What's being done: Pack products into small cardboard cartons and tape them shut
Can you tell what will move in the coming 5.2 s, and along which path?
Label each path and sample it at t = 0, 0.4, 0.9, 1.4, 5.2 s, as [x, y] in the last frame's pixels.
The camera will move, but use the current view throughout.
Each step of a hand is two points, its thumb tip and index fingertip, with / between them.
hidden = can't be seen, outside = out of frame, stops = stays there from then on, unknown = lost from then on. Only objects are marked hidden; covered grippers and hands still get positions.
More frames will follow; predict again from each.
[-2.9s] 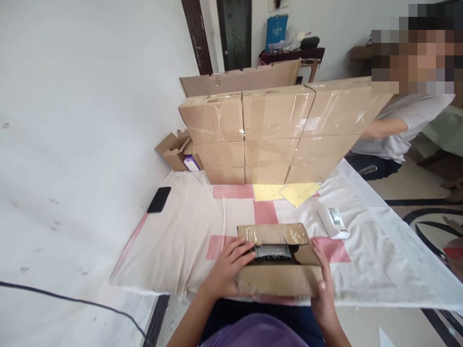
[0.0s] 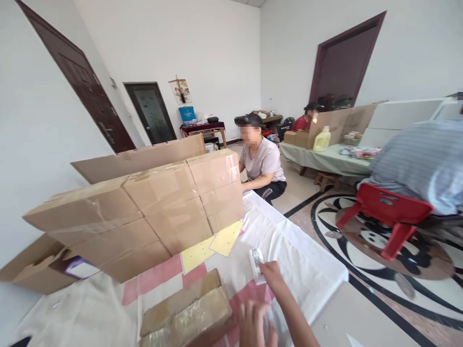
white tape dispenser: [258, 265] [260, 279] [262, 282] [262, 284] hidden
left hand: [266, 312]/[266, 294] [263, 293]/[256, 264] [270, 297]/[258, 265] [272, 299]/[258, 265] unknown
right hand: [256, 258]/[263, 274] [260, 276]/[263, 287] [268, 290]/[272, 305] [272, 297]/[276, 312] unknown

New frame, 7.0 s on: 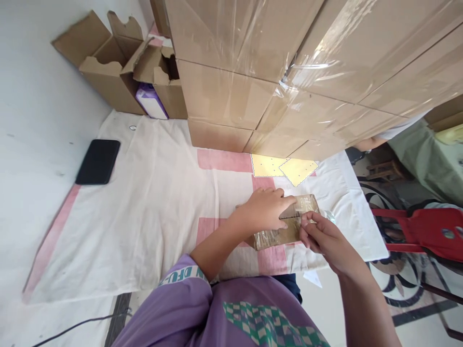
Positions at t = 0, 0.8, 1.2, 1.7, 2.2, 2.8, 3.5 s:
left hand: [289, 225]/[295, 205] [289, 224]/[293, 203] [288, 223]/[294, 203] [287, 223]/[295, 202] [289, 209]/[283, 198] [287, 210]/[277, 195] [296, 217]/[280, 201]
right hand: [299, 217]/[302, 225] [293, 217]/[299, 222] [300, 221]/[300, 223] [293, 217]/[301, 208] [289, 216]/[297, 207] [289, 215]/[299, 211] [317, 236]/[319, 199]

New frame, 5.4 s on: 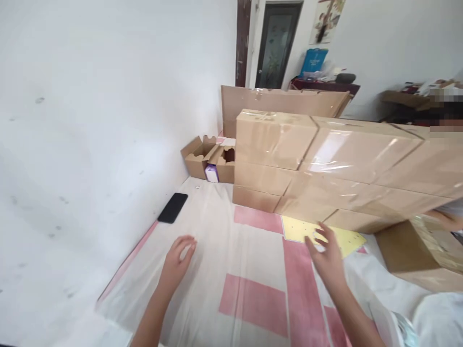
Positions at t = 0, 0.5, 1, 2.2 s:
left hand: [193, 246]/[196, 245] [200, 170]/[182, 167] [204, 170]/[187, 166] [187, 169]/[191, 170]
right hand: [307, 237]/[319, 223] [209, 182]/[217, 175] stops

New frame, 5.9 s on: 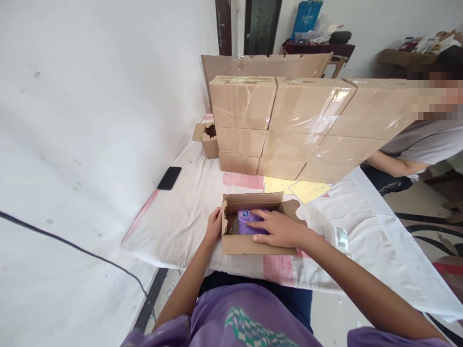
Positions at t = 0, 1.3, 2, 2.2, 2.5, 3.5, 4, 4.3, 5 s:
small brown cardboard carton: [257, 227] [270, 223] [269, 227] [271, 227] [274, 228] [275, 215] [264, 196] stops
purple tissue pack: [250, 223] [263, 197] stops
white tape dispenser: [338, 239] [338, 239] [338, 239] [338, 239] [338, 239] [331, 230] [311, 228] [324, 237] [324, 237]
left hand: [226, 210]/[228, 210] [248, 225]/[241, 199] [243, 218]/[244, 219] [242, 217]/[244, 212] [242, 224]/[246, 223] [251, 212]/[240, 197] [301, 246]/[300, 239] [323, 237]/[328, 217] [319, 238]/[318, 215]
right hand: [253, 239]/[245, 225] [300, 238]/[304, 214] [307, 237]/[296, 223] [337, 240]/[345, 225] [328, 244]/[345, 234] [327, 231]/[329, 233] [319, 230]/[314, 233] [323, 230]/[320, 231] [315, 227]/[317, 233]

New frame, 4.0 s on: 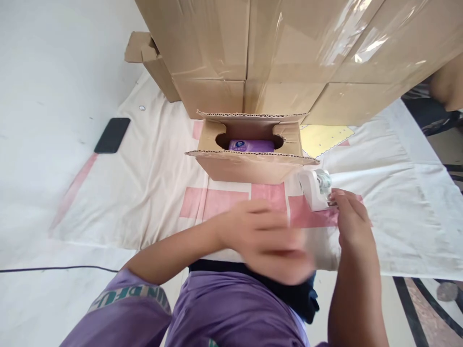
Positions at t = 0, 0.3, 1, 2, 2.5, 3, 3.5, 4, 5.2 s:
white tape dispenser: [318, 189] [336, 200] [335, 200] [334, 206] [334, 203] [335, 203] [335, 204] [335, 205] hidden
left hand: [314, 230]/[312, 218] [340, 202]/[355, 173] [332, 203]/[336, 171] [335, 205]/[334, 171] [334, 202]/[334, 171] [331, 201]/[335, 171] [332, 199]/[334, 170] [340, 203]/[334, 171] [334, 207]/[360, 194]
right hand: [334, 193]/[325, 197] [342, 192]/[335, 194] [329, 189]/[330, 197] [331, 196]/[332, 199] [326, 199]/[331, 196] [323, 195]/[331, 200] [320, 196]/[333, 204] [332, 195]/[348, 192] [361, 222]/[402, 227]

